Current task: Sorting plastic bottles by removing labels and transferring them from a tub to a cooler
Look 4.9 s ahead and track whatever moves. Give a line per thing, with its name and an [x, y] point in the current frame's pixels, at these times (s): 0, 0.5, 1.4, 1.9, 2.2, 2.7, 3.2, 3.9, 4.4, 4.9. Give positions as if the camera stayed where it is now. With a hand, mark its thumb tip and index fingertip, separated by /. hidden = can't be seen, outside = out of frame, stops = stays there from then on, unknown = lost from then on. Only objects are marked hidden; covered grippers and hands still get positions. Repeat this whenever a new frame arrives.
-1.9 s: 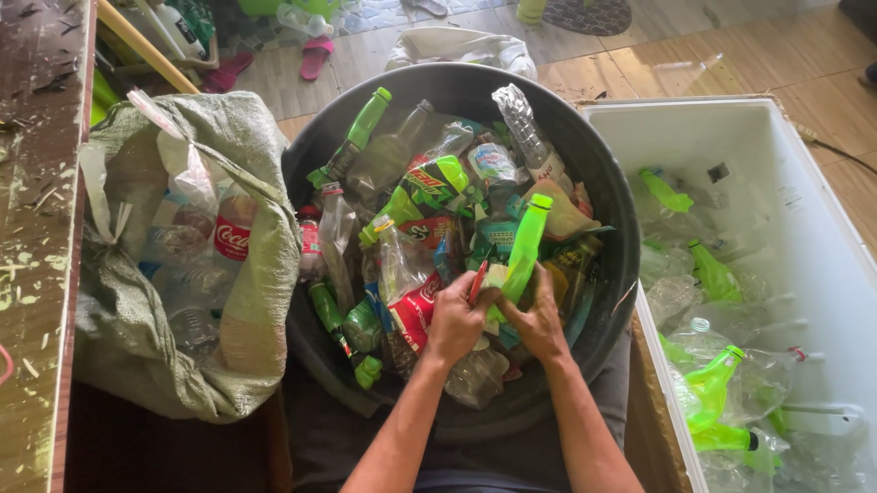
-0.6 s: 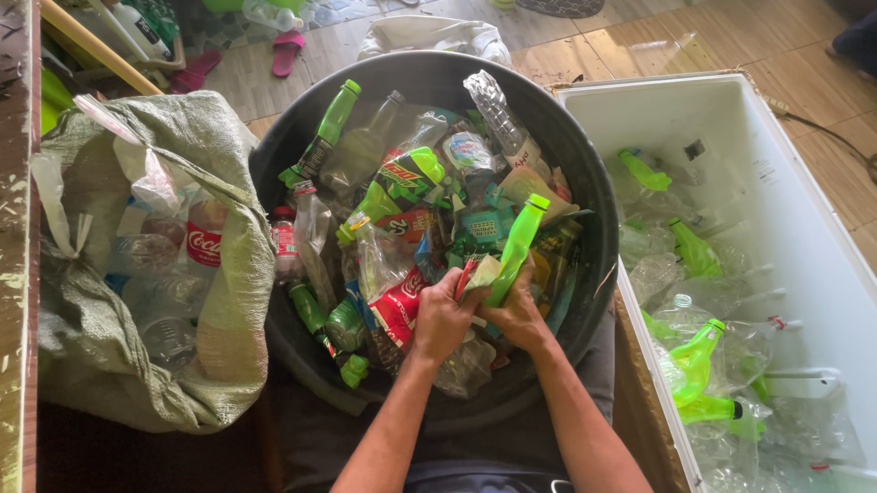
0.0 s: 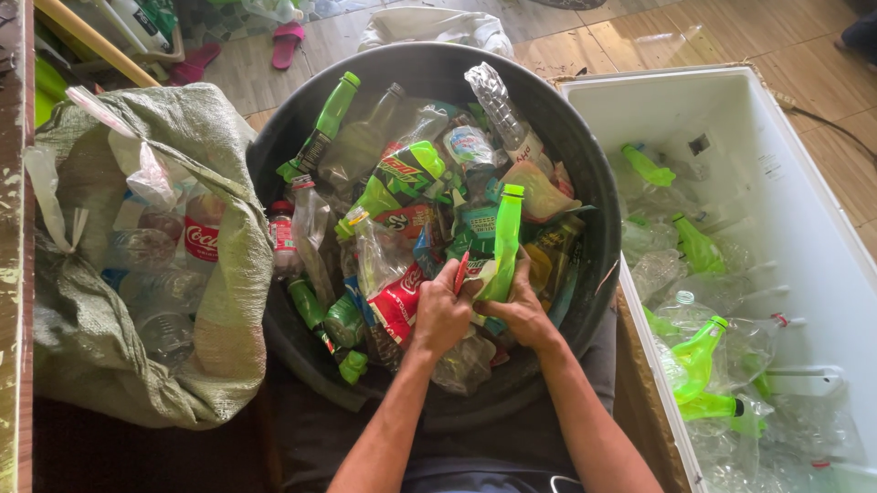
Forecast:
red utility knife: [460, 271] [469, 276] [454, 268] [444, 266] [470, 278] [464, 281] [488, 310] [479, 297] stops
green plastic bottle: [504, 246] [499, 249] [499, 260] [536, 252] [525, 254] [525, 246] [532, 236] [484, 258] [521, 239] [521, 239]
green Mountain Dew label: [481, 273] [480, 283] [476, 280] [483, 278] [508, 286] [507, 304] [492, 280] [502, 337] stops
clear plastic bottle: hidden hidden hidden hidden hidden hidden hidden [493, 222] [523, 237] [502, 250]
blue and white bottle label: hidden hidden hidden hidden hidden hidden hidden hidden [528, 267] [502, 284]
light blue bottle label: [480, 226] [480, 226] [480, 226] [480, 226] [480, 226] [480, 226] [480, 226] [498, 226] [530, 217] [546, 254]
left hand: [489, 279]/[476, 289] [506, 292]/[485, 272] [477, 273]/[478, 279] [478, 263]/[477, 264] [511, 288]/[487, 263] [487, 302]/[484, 286] [515, 326]/[492, 313] [493, 315]/[477, 290] [495, 300]/[474, 283] [511, 313]/[483, 285]
right hand: [465, 306]/[504, 237] [470, 290]/[499, 240] [473, 304]/[485, 254] [526, 287]/[524, 260] [504, 295]/[507, 256] [511, 274]/[521, 240] [524, 251]/[548, 232] [502, 242]/[515, 222] [534, 218]/[560, 206] [500, 245]/[512, 266]

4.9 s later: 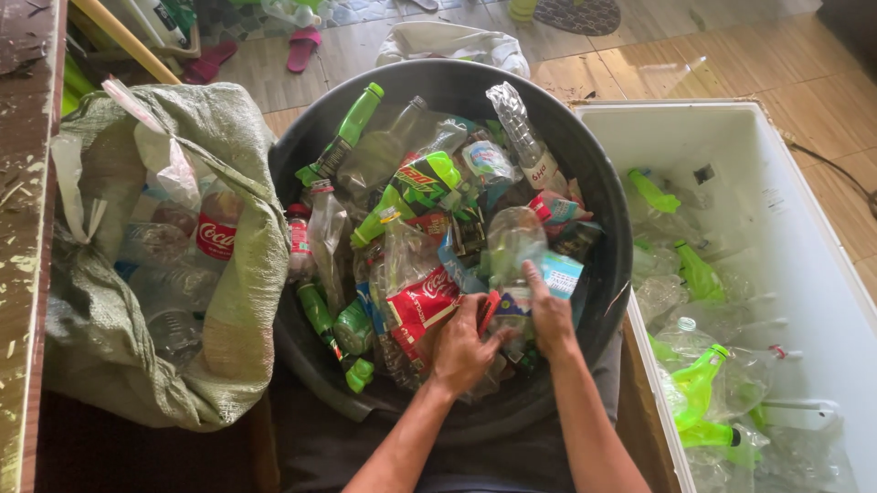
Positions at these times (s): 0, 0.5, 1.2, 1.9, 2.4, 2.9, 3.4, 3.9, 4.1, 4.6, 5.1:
red utility knife: [488, 312] [485, 312] [469, 312] [432, 305] [432, 307] [472, 322] [483, 302] [501, 308] [509, 311] [519, 291] [517, 285]
clear plastic bottle: [513, 267] [509, 271] [503, 268] [484, 252] [488, 245] [526, 239] [511, 249] [538, 257] [544, 256] [548, 248] [544, 245]
blue and white bottle label: [511, 301] [505, 304] [493, 302] [472, 280] [473, 285] [518, 275] [506, 291] [522, 299] [527, 290] stops
light blue bottle label: [556, 274] [566, 282] [569, 292] [524, 286] [512, 294] hidden hidden hidden hidden hidden hidden
left hand: [519, 331]/[491, 301] [510, 333]/[488, 296] [507, 332]/[478, 296] [462, 305]/[456, 290] [453, 305]/[455, 290] [489, 322]/[492, 311] [517, 304]/[491, 275] [530, 316]/[514, 292] [515, 318]/[508, 293] [521, 303]/[517, 295] [512, 288]/[504, 290]
right hand: [511, 262]/[520, 284] [536, 266]/[526, 279] [532, 281]/[532, 270] [492, 305]/[525, 263] [526, 294]/[503, 270] [538, 267]/[519, 234] [530, 267]/[516, 250] [533, 264]/[518, 255] [544, 263]/[531, 258] [557, 252]/[533, 248] [547, 246]/[525, 246]

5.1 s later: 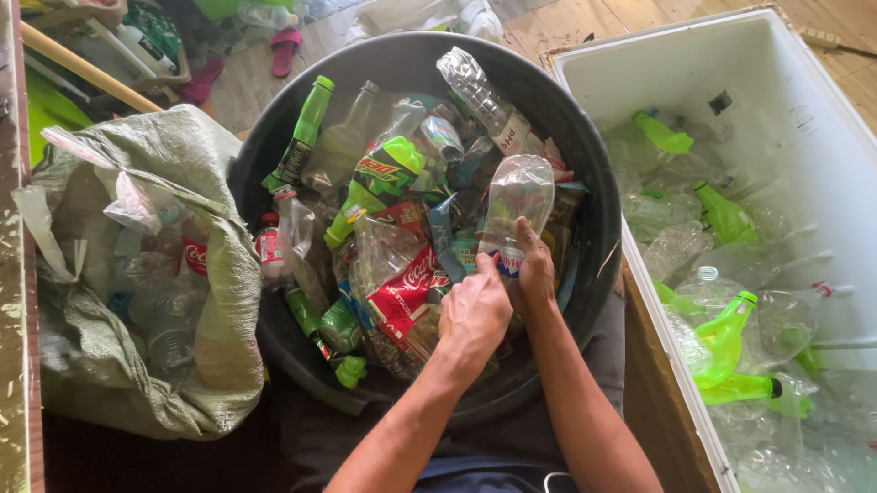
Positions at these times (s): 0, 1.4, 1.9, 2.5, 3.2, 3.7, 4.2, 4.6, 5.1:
red utility knife: [492, 260] [488, 269] [484, 275] [484, 299] [452, 287] [447, 264] [433, 263] [455, 279] [448, 277]
clear plastic bottle: [515, 215] [513, 216] [510, 220] [507, 223] [508, 222] [502, 230] [506, 230] [487, 236] [493, 233]
blue and white bottle label: [503, 257] [491, 262] [488, 266] [487, 273] [505, 263] [527, 267] [526, 264] [523, 272] [517, 291]
left hand: [484, 265]/[483, 267] [484, 300]/[485, 292] [480, 307]/[481, 300] [476, 324]/[476, 312] [469, 294]/[457, 281] [468, 265]/[463, 267] [450, 261]/[441, 244] [484, 277]/[484, 270] [489, 276]/[468, 251]
right hand: [515, 216]/[497, 218] [518, 213]/[495, 232] [510, 212]/[498, 244] [511, 222]/[500, 244] [533, 224]/[501, 230] [503, 236]/[500, 234] [525, 232]/[504, 236] [527, 237]/[491, 224] [506, 239]/[496, 226]

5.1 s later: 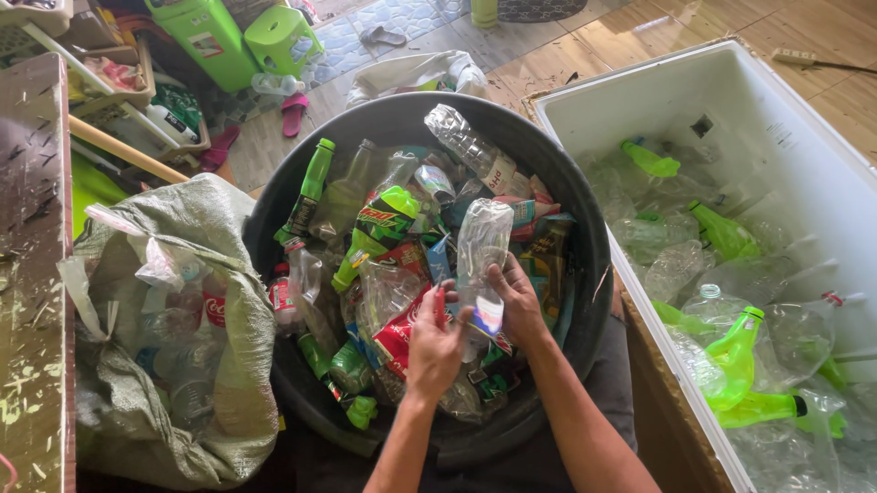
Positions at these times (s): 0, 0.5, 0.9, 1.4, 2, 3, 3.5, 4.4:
red utility knife: [440, 307] [440, 308] [432, 307] [426, 303] [409, 282] [394, 270] [424, 275] [453, 273]
clear plastic bottle: [481, 262] [468, 260] [464, 262] [459, 272] [458, 290] [438, 281] [457, 256] [486, 293]
blue and white bottle label: [485, 316] [472, 317] [460, 355] stops
left hand: [477, 303]/[458, 280] [476, 317]/[442, 284] [480, 312]/[460, 290] [465, 299]/[457, 289] [453, 281]/[425, 248] [416, 258]/[404, 234] [454, 272]/[450, 266] [483, 272]/[480, 275]
right hand: [495, 266]/[485, 254] [492, 264]/[490, 247] [468, 289]/[465, 285] [464, 288]/[464, 277] [462, 295]/[463, 299] [463, 301]/[456, 288] [468, 283]/[467, 276] [489, 266]/[487, 252]

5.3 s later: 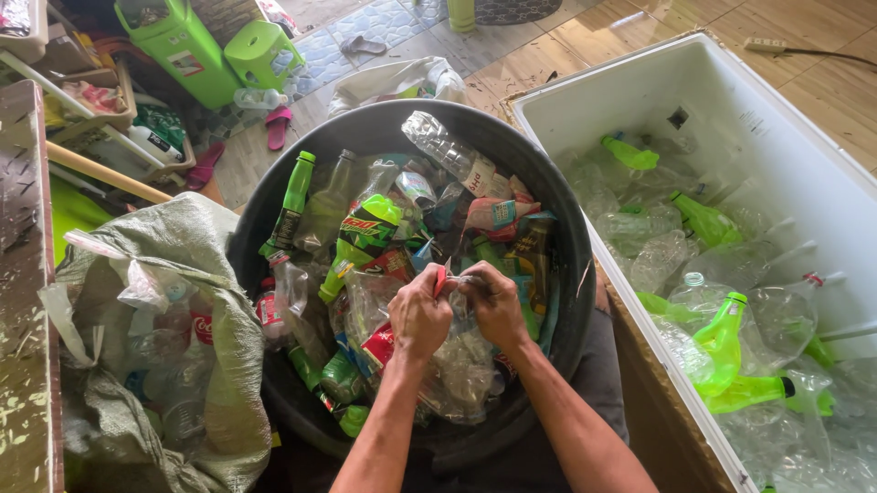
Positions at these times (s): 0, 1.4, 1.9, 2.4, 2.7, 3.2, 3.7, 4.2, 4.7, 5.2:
red utility knife: [440, 282] [434, 295] [408, 275] [442, 291] [417, 282] [421, 283] [439, 282] [542, 284] [689, 338] [676, 341]
clear plastic bottle: [460, 312] [467, 304] [446, 284] [472, 267] [439, 247] [444, 243] [464, 226] [585, 234] [722, 321] [757, 361]
left hand: [452, 281]/[449, 284] [450, 284]/[459, 303] [425, 260]/[427, 275] [462, 289]/[469, 296] [439, 270]/[446, 279] [439, 284]/[452, 287] [464, 267]/[464, 282] [576, 279]/[568, 276] [704, 360]/[683, 351] [666, 365]/[665, 333]
right hand: [455, 286]/[456, 283] [493, 266]/[485, 303] [459, 278]/[460, 309] [485, 259]/[480, 292] [460, 289]/[452, 289] [461, 281]/[463, 290] [475, 275]/[471, 270] [588, 293]/[584, 285] [723, 365]/[717, 357] [729, 379]/[738, 373]

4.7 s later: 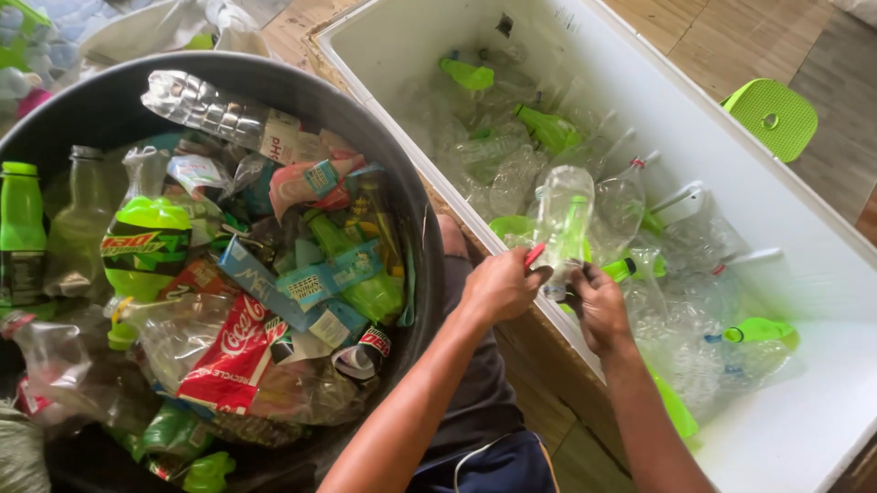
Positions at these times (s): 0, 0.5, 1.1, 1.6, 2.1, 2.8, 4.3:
red utility knife: [533, 256] [514, 266] [433, 348] [305, 476] [202, 277] [223, 295] [242, 310]
clear plastic bottle: [562, 230] [596, 259] hidden hidden hidden hidden hidden
blue and white bottle label: [352, 363] [352, 363] [413, 325] [333, 355] [358, 358] stops
left hand: [547, 276]/[532, 270] [508, 295]/[507, 261] unknown
right hand: [573, 269]/[569, 262] [577, 282]/[584, 274] [387, 334]/[384, 326] [290, 352]/[292, 350] [263, 279]/[257, 249] [225, 297]/[235, 263] [298, 272]/[280, 265]

